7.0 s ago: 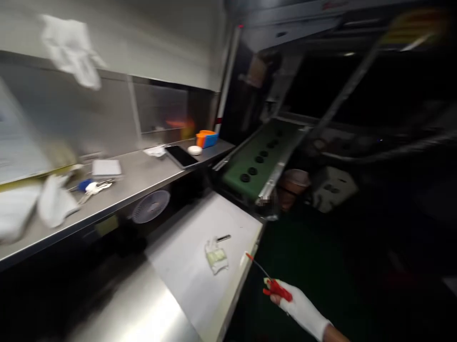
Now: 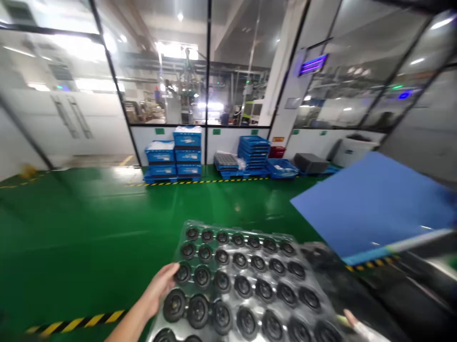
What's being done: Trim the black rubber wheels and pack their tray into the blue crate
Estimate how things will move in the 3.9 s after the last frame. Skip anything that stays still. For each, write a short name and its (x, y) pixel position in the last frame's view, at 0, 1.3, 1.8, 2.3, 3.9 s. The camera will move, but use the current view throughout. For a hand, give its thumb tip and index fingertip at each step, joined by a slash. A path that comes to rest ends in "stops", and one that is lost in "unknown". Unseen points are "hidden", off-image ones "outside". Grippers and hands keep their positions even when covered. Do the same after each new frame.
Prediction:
clear tray of black wheels: (241, 293) outside outside outside hidden
left hand: (179, 265)/(179, 265) outside unknown

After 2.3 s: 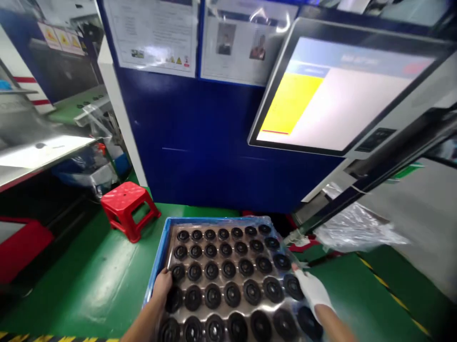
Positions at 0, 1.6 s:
clear tray of black wheels: (230, 285) (300, 231)
left hand: (172, 273)/(175, 271) (339, 231)/(337, 234)
right hand: (290, 267)/(291, 278) (412, 267)/(394, 264)

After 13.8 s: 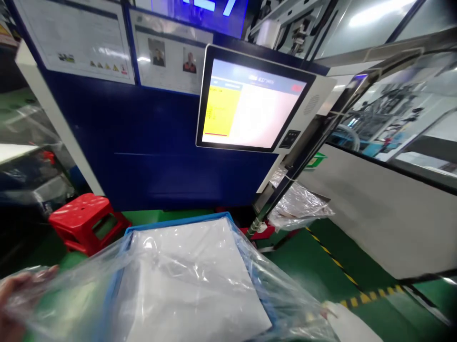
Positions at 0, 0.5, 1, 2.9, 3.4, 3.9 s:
clear plastic liner bag: (182, 294) (186, 287) (192, 276) (187, 279) (190, 279) (188, 284)

